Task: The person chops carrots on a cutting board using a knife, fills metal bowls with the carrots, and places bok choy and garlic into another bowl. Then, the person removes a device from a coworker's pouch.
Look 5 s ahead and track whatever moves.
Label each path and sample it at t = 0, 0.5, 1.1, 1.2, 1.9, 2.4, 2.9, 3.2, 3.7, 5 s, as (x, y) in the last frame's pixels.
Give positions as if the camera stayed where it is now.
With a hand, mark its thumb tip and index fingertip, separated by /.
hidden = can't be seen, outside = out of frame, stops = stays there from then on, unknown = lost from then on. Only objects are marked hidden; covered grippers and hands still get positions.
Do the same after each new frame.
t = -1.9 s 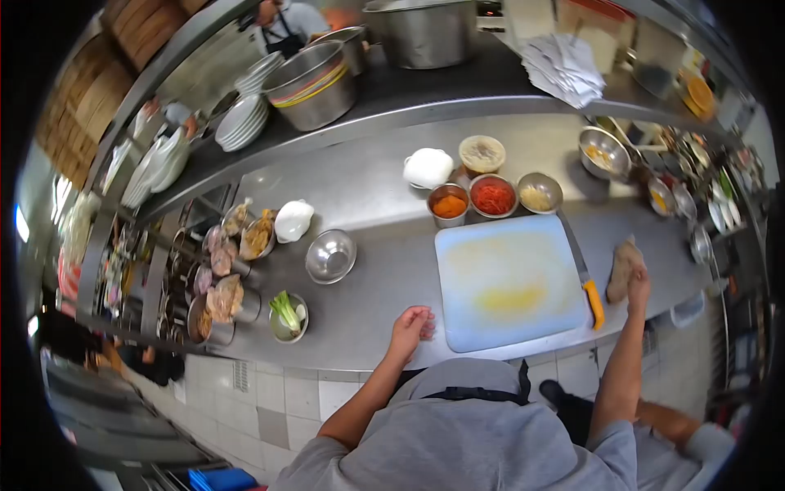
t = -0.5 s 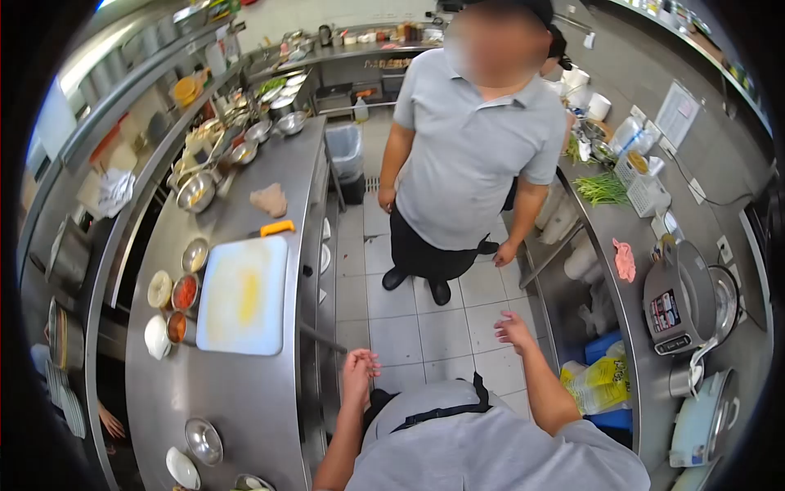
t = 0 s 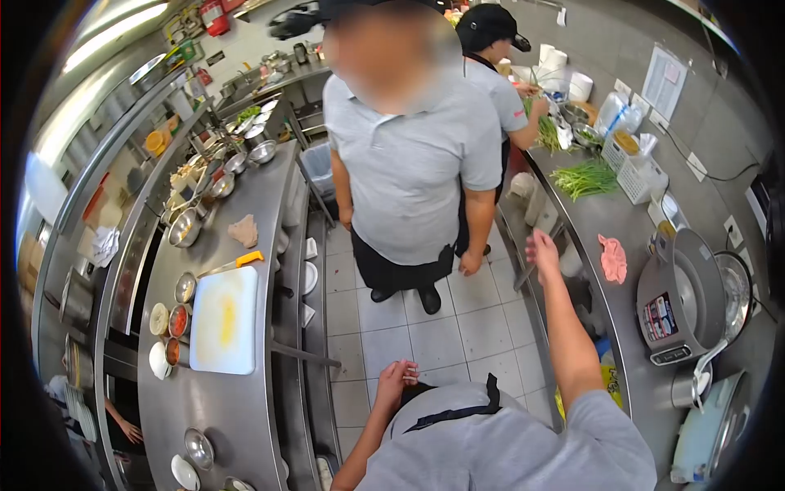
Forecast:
black mesh zip pouch: hidden hidden hidden hidden (395, 257) (392, 253) (393, 256) (392, 257) hidden (371, 259)
left hand: (403, 361)/(413, 367) (455, 303)/(458, 299) (417, 267)/(409, 265) (408, 260)/(399, 259) (412, 258)/(403, 256) (410, 248)/(399, 245) (405, 252)/(403, 254) (401, 247)/(399, 247) (397, 231)/(388, 229) (381, 250)/(378, 250)
right hand: (534, 233)/(533, 230) (481, 222)/(486, 214) (428, 231)/(424, 220) (423, 227)/(417, 219) (398, 245)/(397, 234) (400, 225)/(405, 223) (384, 208)/(387, 204) (393, 202)/(385, 195) (402, 227)/(385, 221) (383, 228)/(372, 226)

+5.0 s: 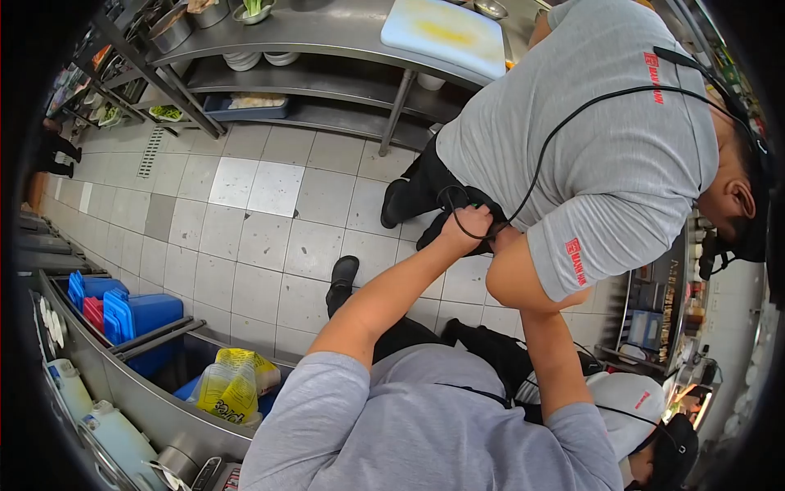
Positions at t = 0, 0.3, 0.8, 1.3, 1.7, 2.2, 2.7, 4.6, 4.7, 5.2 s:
black handheld device with barcode label: hidden hidden hidden hidden hidden hidden hidden (482, 274) (479, 274) (466, 291)
left hand: (483, 226)/(484, 223) (489, 222)/(487, 221) (487, 233)/(489, 231) (483, 231)/(462, 226) (503, 228)/(487, 219) (499, 224)/(491, 219) (499, 216)/(470, 207) (496, 266)/(495, 253) (493, 275)/(493, 255) (485, 287)/(487, 269)
right hand: (510, 241)/(518, 228) (510, 236)/(517, 225) (519, 233)/(526, 228) (515, 243)/(524, 239) (517, 252)/(523, 248) (521, 254)/(535, 250) (523, 251)/(537, 245) (552, 262)/(548, 252) (553, 257)/(547, 250) (522, 255)/(524, 246)

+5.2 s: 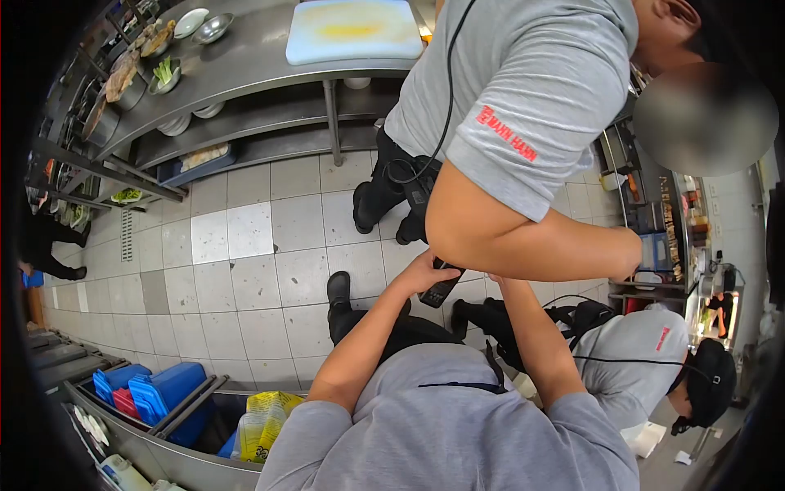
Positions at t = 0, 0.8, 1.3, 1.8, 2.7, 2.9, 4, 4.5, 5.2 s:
black handheld device with barcode label: (440, 284) (429, 265) (432, 241) (427, 258) (422, 300) (441, 318) (593, 309) (611, 296) (617, 297)
left hand: (457, 274)/(456, 254) (429, 248)/(429, 238) (434, 222)/(429, 212) (430, 231)/(432, 229) (412, 258)/(421, 269) (458, 263)/(450, 290) (498, 264)/(494, 281) (458, 272)/(459, 285) (455, 282)/(456, 293)
right hand: (490, 228)/(491, 217) (465, 227)/(475, 201) (457, 261)/(466, 241) (411, 294)/(436, 266) (456, 298)/(436, 301) (454, 313)/(440, 305) (612, 308)/(597, 286) (629, 296)/(617, 270) unknown

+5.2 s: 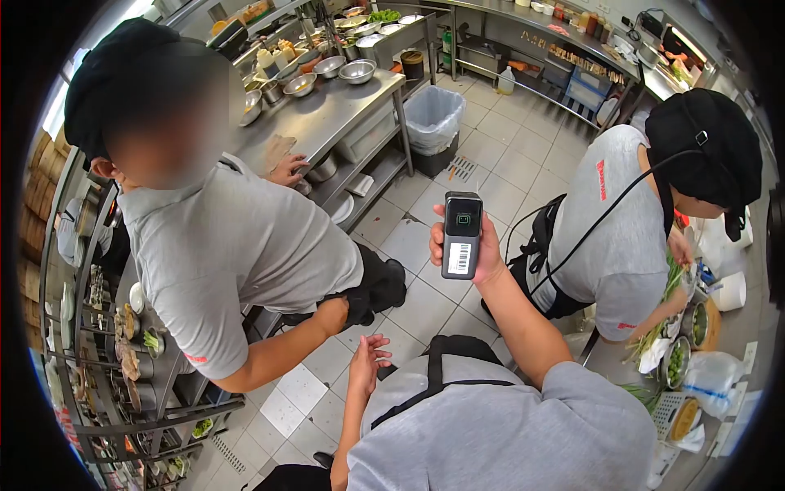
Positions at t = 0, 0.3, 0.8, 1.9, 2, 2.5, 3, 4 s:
black handheld device with barcode label: (457, 235) (459, 233) (461, 230) (448, 220) (447, 216) (446, 218) (448, 218) (404, 231)

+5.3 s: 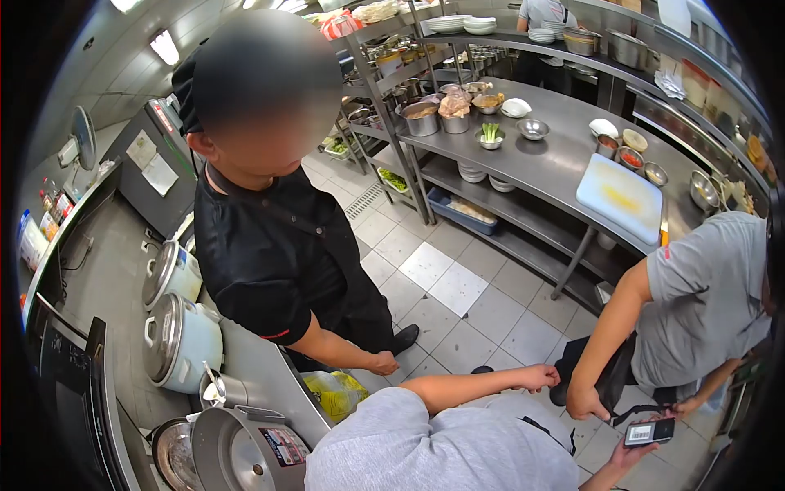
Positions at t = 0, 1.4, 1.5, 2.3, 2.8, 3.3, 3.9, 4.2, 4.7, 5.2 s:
black handheld device with barcode label: (649, 432) (655, 428) (658, 426) (685, 397) (683, 383) (642, 367) hidden hidden hidden hidden
black mesh zip pouch: (613, 368) (613, 368) (613, 368) (681, 375) (669, 360) (654, 351) (626, 339) (632, 351) (667, 368) (667, 368)
left hand: (553, 384)/(555, 383) (574, 389)/(575, 389) (577, 386)/(578, 385) (626, 387)/(638, 377) (625, 398)/(634, 388) (624, 385)/(627, 383) (632, 365)/(636, 362) (633, 377)/(644, 369) (571, 334)/(580, 334) (497, 285)/(501, 288)
right hand: (656, 447)/(658, 419) (667, 440)/(665, 413) (672, 438)/(670, 408) (685, 392)/(695, 385) (678, 383)/(699, 373) (637, 387)/(654, 364) (624, 396)/(640, 383) (571, 414)/(572, 412) (550, 350)/(551, 348) (508, 316)/(513, 317)

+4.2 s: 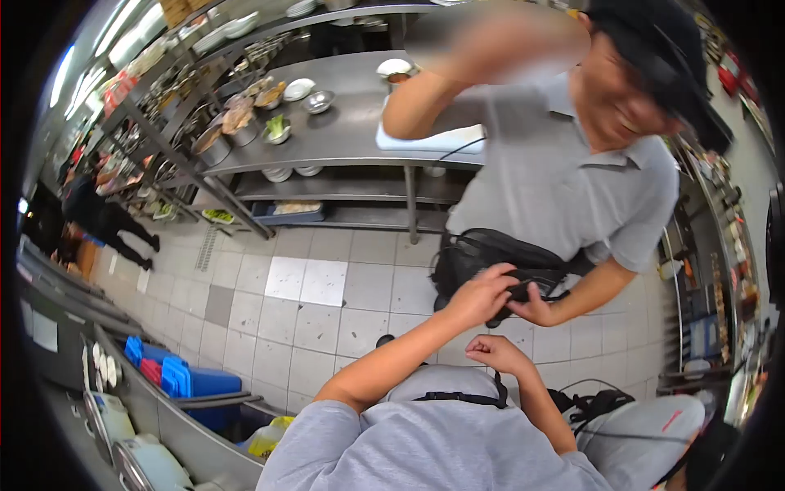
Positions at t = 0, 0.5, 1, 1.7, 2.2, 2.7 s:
black mesh zip pouch: (497, 266) (552, 259) stops
left hand: (508, 294)/(515, 281) (405, 293)/(416, 286) (325, 274)/(331, 275) (382, 327)/(389, 328) (446, 345)/(451, 344) (467, 336)/(471, 337)
right hand: (469, 355)/(470, 352) (408, 309)/(410, 305) (351, 297)/(359, 294) (493, 398)/(500, 399) (593, 407)/(598, 405) (597, 406)/(600, 407)

